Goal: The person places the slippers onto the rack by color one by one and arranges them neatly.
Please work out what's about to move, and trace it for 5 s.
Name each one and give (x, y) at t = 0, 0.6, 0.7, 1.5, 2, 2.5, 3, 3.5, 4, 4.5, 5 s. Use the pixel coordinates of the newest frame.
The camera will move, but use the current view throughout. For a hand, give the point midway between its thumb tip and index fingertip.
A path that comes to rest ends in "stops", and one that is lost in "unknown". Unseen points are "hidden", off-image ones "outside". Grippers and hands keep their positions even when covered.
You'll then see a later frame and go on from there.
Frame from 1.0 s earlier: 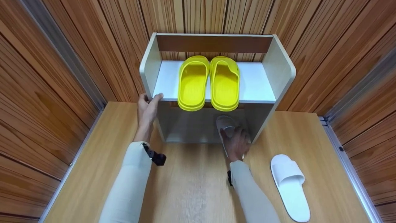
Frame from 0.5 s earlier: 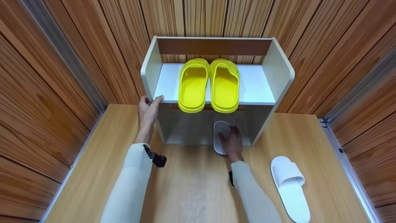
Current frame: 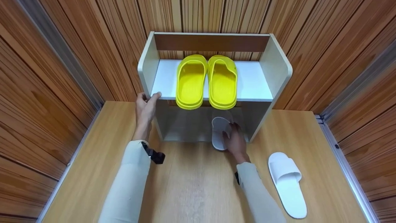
white slide slipper: (287, 183) (287, 183) (287, 183) (287, 183) (287, 183) (287, 183) (287, 183) (287, 183) (286, 179) (286, 171) (276, 165)
right hand: (229, 129) (241, 136) (242, 137) (277, 145) (303, 160) (305, 179) (304, 197) (301, 199) (305, 194) (307, 187) (299, 181)

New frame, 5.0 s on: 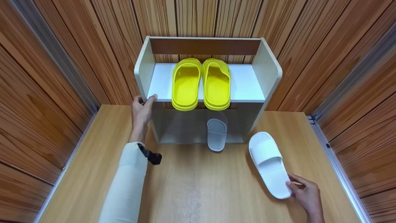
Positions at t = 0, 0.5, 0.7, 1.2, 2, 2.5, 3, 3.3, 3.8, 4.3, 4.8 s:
white slide slipper: (270, 164) (259, 158) (254, 157) (243, 149) (226, 140) (216, 134) (210, 130) (205, 128) (199, 126) stops
right hand: (292, 179) (280, 173) (275, 170) (261, 164) (243, 154) (232, 147) (224, 144) (219, 141) (212, 136) (208, 134) (207, 135)

